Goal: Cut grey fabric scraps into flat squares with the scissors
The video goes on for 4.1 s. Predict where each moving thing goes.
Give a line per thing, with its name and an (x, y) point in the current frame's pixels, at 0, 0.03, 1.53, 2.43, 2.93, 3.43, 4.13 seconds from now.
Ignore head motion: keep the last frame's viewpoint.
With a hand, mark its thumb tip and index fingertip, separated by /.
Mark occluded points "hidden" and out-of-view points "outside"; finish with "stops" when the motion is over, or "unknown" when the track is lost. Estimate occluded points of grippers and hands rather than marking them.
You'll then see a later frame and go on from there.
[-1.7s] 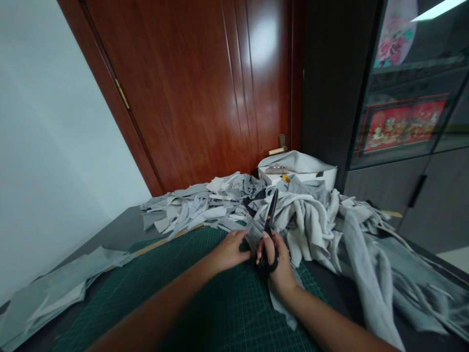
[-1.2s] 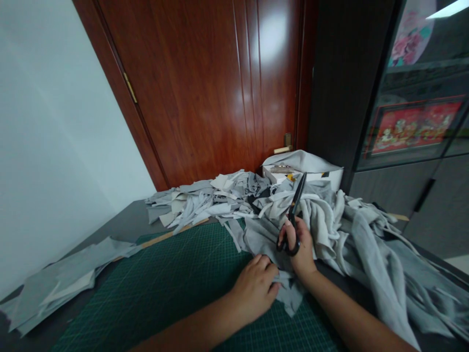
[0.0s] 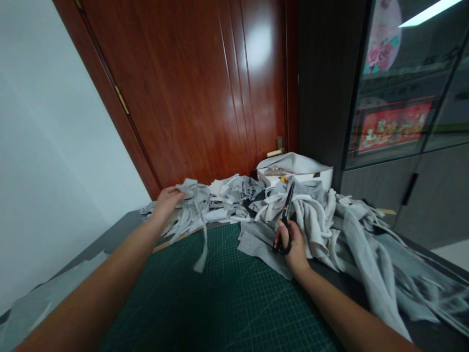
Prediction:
black scissors: (285, 217) (285, 217) (276, 223) (266, 231) stops
grey fabric square: (262, 245) (262, 245) (210, 263) (209, 267) (198, 289) (199, 323) (201, 310)
left hand: (190, 195)/(185, 191) (189, 191)/(181, 186) (216, 267)/(217, 250) (190, 267)/(195, 264) (186, 270)/(195, 268) (183, 300)/(191, 301) (207, 289)/(213, 268)
right hand: (279, 221)/(279, 228) (279, 221)/(279, 228) (270, 230)/(272, 239) (261, 240)/(265, 246) stops

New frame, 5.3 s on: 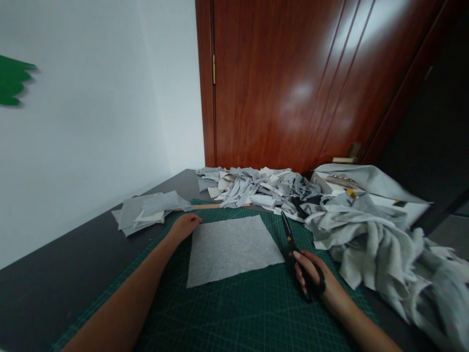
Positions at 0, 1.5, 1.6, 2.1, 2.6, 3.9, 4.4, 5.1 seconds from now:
black scissors: (292, 249) (302, 251) (303, 251) (304, 248) (304, 251) (291, 258) (292, 261) (271, 283)
grey fabric square: (232, 247) (265, 314) (266, 312) (248, 287) (233, 252) (219, 232) (220, 234) (217, 236)
left hand: (200, 221)/(201, 224) (266, 258)/(270, 263) (255, 246)/(259, 246) (227, 233)/(228, 234) (233, 249)/(241, 240) (241, 234)/(242, 229) (248, 250)/(251, 252) (247, 240)/(249, 243)
right hand: (293, 252)/(296, 268) (301, 245)/(300, 254) (301, 244)/(300, 255) (304, 243)/(305, 254) (304, 243)/(304, 254) (292, 254)/(291, 258) (295, 259)/(288, 262) (284, 273)/(273, 343)

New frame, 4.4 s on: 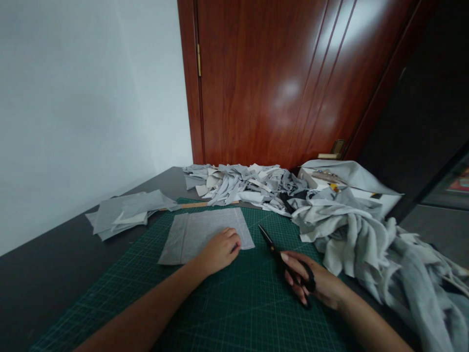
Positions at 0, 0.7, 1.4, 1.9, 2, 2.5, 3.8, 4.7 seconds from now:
black scissors: (278, 256) (257, 280) (261, 275) (262, 273) (261, 273) (260, 274) (260, 274) (258, 267)
left hand: (236, 249)/(239, 250) (235, 239)/(237, 241) (240, 246)/(242, 249) stops
right hand: (281, 255)/(275, 258) (270, 269)/(259, 339) (269, 268)/(271, 316) (270, 264)/(262, 297) (269, 264)/(266, 299) (265, 267)/(270, 298) (260, 273)/(264, 291) (260, 258)/(263, 285)

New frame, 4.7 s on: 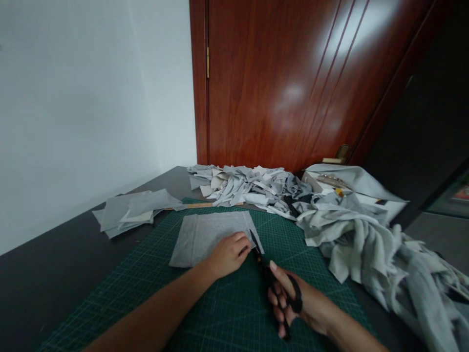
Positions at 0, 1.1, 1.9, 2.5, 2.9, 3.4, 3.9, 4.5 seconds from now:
black scissors: (266, 269) (263, 261) (264, 261) (263, 259) (261, 251) (259, 250) (260, 250) (257, 242)
right hand: (269, 260)/(271, 288) (261, 247)/(260, 271) (258, 249)/(259, 267) (263, 243)/(261, 271) (258, 234)/(257, 255) (256, 236)/(256, 255) (255, 237)/(258, 256) (255, 226)/(257, 251)

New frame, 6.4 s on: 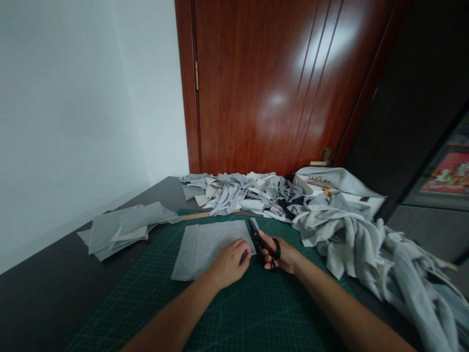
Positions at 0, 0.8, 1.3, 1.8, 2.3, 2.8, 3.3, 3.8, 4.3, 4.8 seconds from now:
black scissors: (262, 242) (284, 256) (286, 266) (298, 279) (291, 278) stops
grey fabric square: (213, 248) (221, 254) (219, 250) (216, 249) (220, 254) stops
narrow straight grey fabric strip: (254, 226) (275, 241) stops
left hand: (246, 256)/(250, 257) (214, 230)/(216, 230) (198, 225)/(202, 213) (243, 259)/(244, 258) (240, 266)/(244, 267) (247, 273)/(248, 264) (248, 273)/(251, 265) (247, 272)/(251, 267) (246, 271)/(250, 268) (243, 268)/(248, 271)
right hand: (257, 230)/(261, 247) (293, 244)/(297, 277) (296, 255)/(305, 282) (314, 274)/(303, 287) (309, 280)/(287, 281) (304, 279)/(282, 281) (304, 281)/(281, 281) (297, 276)/(285, 284) (298, 278)/(284, 279) (296, 279)/(285, 276)

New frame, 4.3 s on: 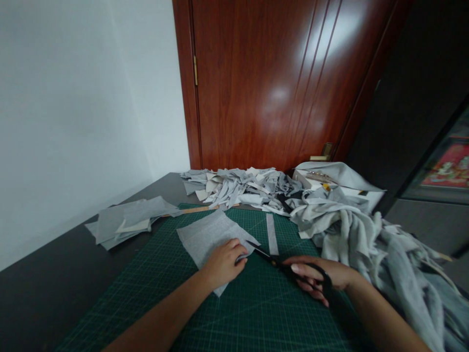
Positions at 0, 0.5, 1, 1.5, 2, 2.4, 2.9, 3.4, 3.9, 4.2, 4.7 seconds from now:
black scissors: (281, 266) (281, 266) (278, 265) (275, 263) (267, 256) (268, 258) (269, 259) (271, 263) (265, 260) stops
left hand: (243, 260)/(247, 258) (240, 258)/(244, 261) (240, 256)/(244, 260) (242, 257)/(246, 260) (240, 257)/(246, 260) (240, 258)/(245, 260) (240, 259)/(245, 261) (239, 262)/(245, 264) (240, 267)/(246, 267) stops
right hand: (291, 266)/(279, 268) (289, 267)/(280, 266) (291, 267)/(275, 264) (285, 263)/(271, 264) (274, 255)/(267, 265) (272, 256)/(267, 263) (273, 260)/(267, 261) (277, 262)/(270, 269) (269, 259)/(270, 271) (267, 255)/(273, 271) (266, 259)/(274, 273)

